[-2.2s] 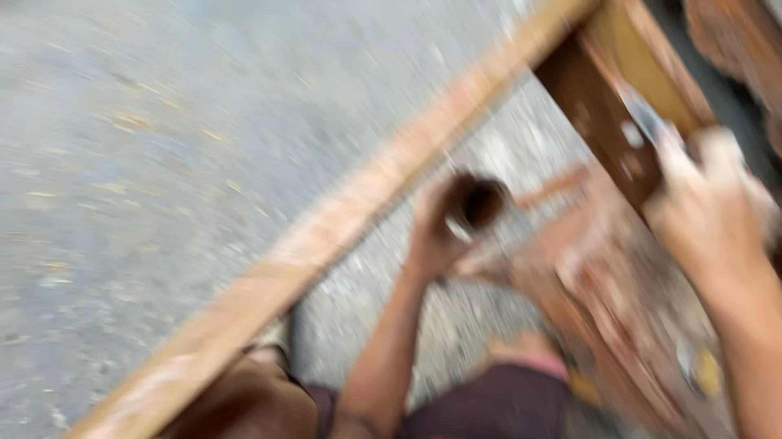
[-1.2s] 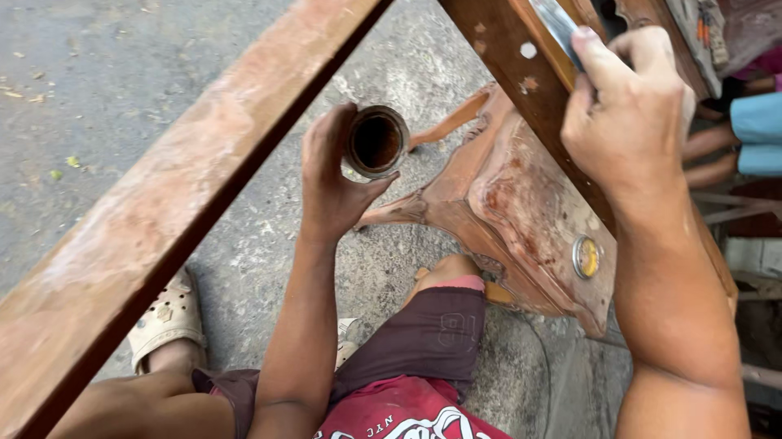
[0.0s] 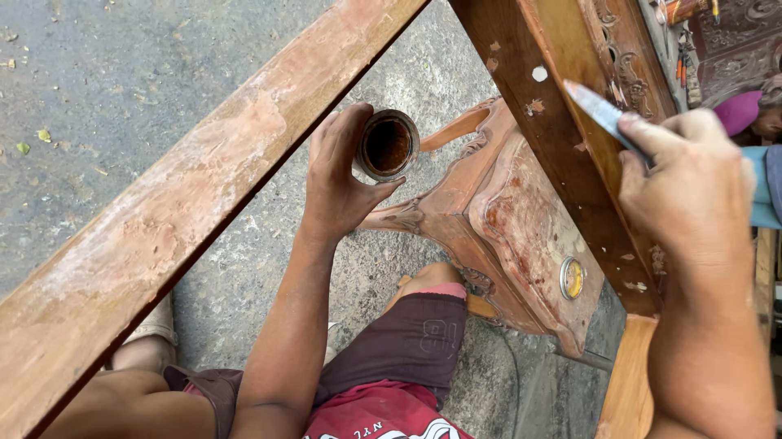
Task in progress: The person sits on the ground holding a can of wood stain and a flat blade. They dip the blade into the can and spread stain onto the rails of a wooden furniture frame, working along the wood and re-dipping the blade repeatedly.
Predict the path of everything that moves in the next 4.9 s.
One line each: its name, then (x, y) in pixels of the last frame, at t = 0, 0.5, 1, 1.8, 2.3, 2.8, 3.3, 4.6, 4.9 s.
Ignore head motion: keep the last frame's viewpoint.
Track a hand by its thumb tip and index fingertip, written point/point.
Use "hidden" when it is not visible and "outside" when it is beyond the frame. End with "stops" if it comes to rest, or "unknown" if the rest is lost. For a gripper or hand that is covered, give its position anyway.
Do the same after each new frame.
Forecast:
flat knife with dark handle: (617, 124) (613, 88) (608, 50) (593, 48) (579, 56) (596, 90) (588, 107) (593, 115) (565, 85)
left hand: (401, 183)/(367, 108) (406, 189)/(371, 114) (403, 189)/(371, 115) (399, 188)/(364, 113) (398, 186)/(365, 113) (392, 180)/(351, 101) (393, 180)/(354, 107) (397, 183)/(362, 110) (403, 188)/(372, 116)
right hand: (626, 146)/(623, 115) (643, 44)/(619, 30) (662, 88)/(636, 72) (636, 78)/(613, 59) (610, 96)/(596, 69) (615, 127)/(606, 100) (599, 146)/(598, 114) (604, 155)/(604, 120) (586, 133)/(581, 90)

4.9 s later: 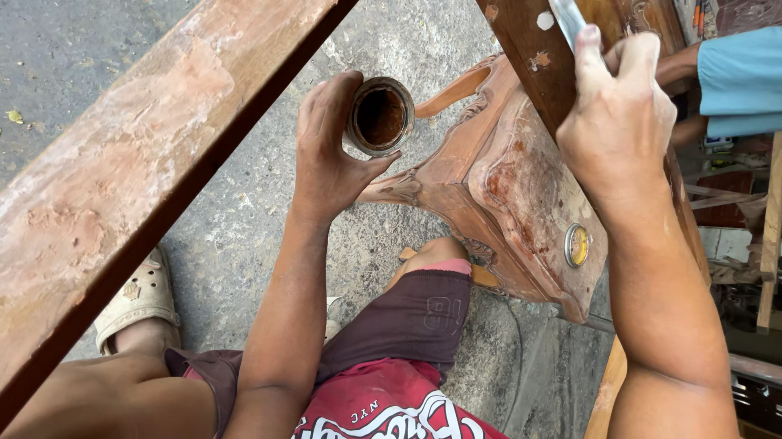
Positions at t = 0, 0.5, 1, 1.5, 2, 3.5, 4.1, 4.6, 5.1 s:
flat knife with dark handle: (574, 29) (583, 20) (601, 68) (587, 0) (596, 57) outside outside (586, 4) (619, 54)
right hand: (597, 85)/(593, 34) (600, 67)/(601, 19) (623, 120)/(612, 69) (618, 50)/(611, 9) (616, 110)/(607, 66) (698, 37)/(667, 17) (656, 29)/(630, 2) (616, 60)/(602, 20) (637, 107)/(627, 71)

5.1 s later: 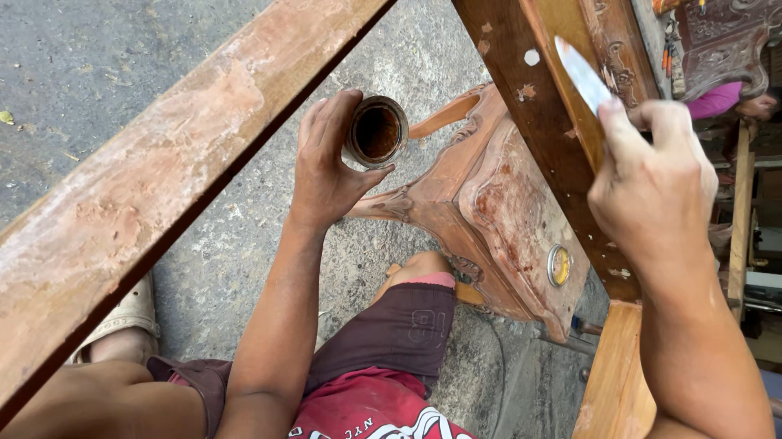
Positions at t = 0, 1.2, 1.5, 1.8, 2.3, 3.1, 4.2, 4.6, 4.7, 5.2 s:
small open can of wood stain: (375, 132) (364, 138) (307, 130) (278, 151) (227, 171) (281, 193) (292, 190) (301, 190) (298, 189) (263, 174)
flat knife with dark handle: (596, 94) (388, 212) (353, 232) (337, 220) (320, 219) (313, 214) (321, 212) (321, 217) (317, 216) (319, 205)
left hand: (389, 172)/(357, 95) (375, 173)/(342, 99) (333, 163)/(281, 96) (301, 173)/(249, 118) (260, 190)/(200, 137) (288, 216)/(288, 176) (295, 213)/(300, 175) (299, 213)/(310, 177) (296, 213)/(304, 173) (280, 197)/(240, 149)
right hand: (612, 141)/(603, 109) (467, 276)/(463, 250) (374, 254)/(364, 236) (359, 230)/(350, 216) (342, 228)/(333, 215) (325, 219)/(317, 209) (327, 215)/(320, 208) (330, 213)/(321, 207) (328, 211)/(318, 204) (342, 211)/(332, 201)

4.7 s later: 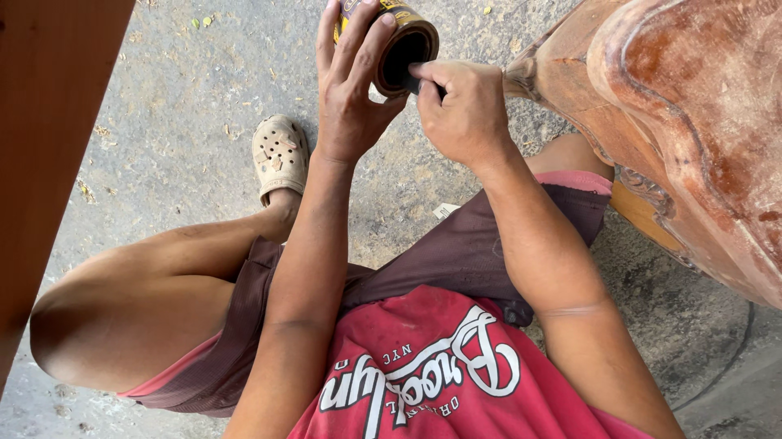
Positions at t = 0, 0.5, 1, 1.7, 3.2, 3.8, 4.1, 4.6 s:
small open can of wood stain: (395, 46) (356, 30) (379, 41) (371, 41) (356, 34) (341, 46) (368, 103) (348, 146)
flat knife with dark handle: (413, 84) (410, 68) (420, 66) (418, 58) (415, 70) (422, 56) (405, 58) (332, 50)
left hand: (404, 82)/(387, 19) (384, 61)/outside (400, 83)/outside (399, 90)/outside (379, 73)/outside (369, 71)/(308, 9) (389, 115)/(342, 75) (354, 160)/(317, 120)
right hand: (428, 76)/(416, 67) (443, 76)/(429, 61) (453, 73)/(439, 58) (453, 69)/(441, 54) (449, 77)/(438, 62) (444, 78)/(444, 48) (430, 84)/(428, 55) (384, 88)/(368, 66)

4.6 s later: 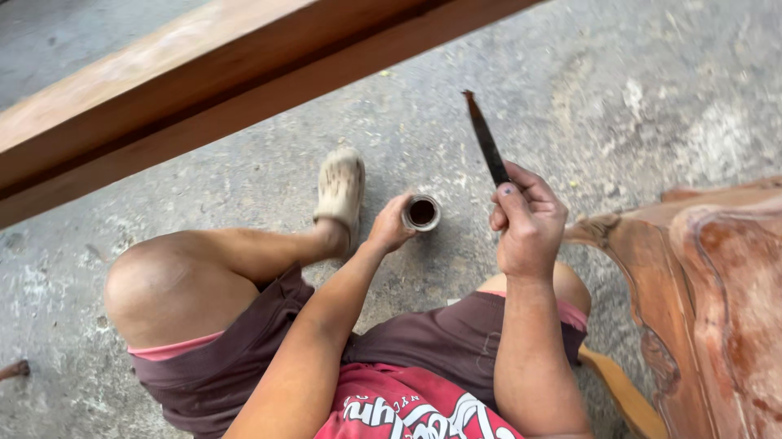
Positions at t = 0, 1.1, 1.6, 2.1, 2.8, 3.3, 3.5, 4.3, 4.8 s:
small open can of wood stain: (422, 213) hidden (456, 210) stops
flat knife with dark handle: (487, 146) (603, 229) hidden hidden (496, 91) (486, 78) (499, 78) (487, 72) (468, 84)
left hand: (423, 225)/(418, 182) (349, 261)/(355, 220) (225, 65)/outside (202, 58)/outside (209, 83)/(179, 7) (215, 90)/outside (218, 95)/(185, 4) (217, 90)/outside (215, 79)/(189, 11)
right hand: (505, 188)/(502, 169) (581, 269)/(602, 258) unknown

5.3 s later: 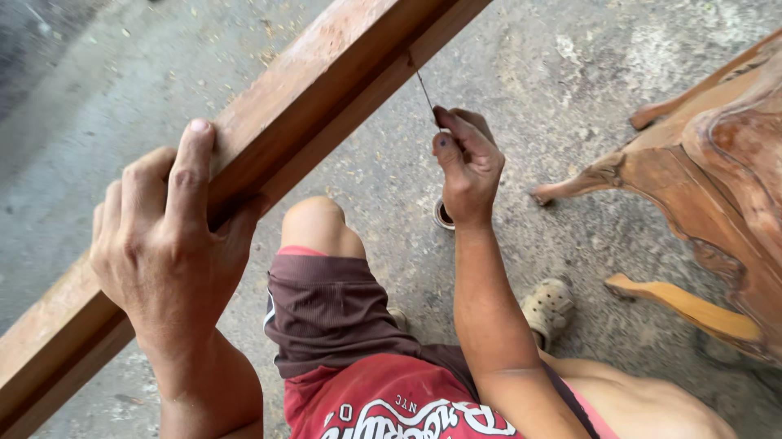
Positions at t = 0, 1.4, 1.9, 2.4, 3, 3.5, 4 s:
flat knife with dark handle: (431, 107) (399, 94) (410, 97) (419, 95) (404, 102) (400, 103) (411, 95)
right hand: (443, 135)/(441, 114) (399, 124)/(409, 99) (411, 123)/(414, 98) (414, 115)/(428, 90) (409, 120)/(411, 94) (406, 121)/(408, 99) (421, 119)/(418, 97)

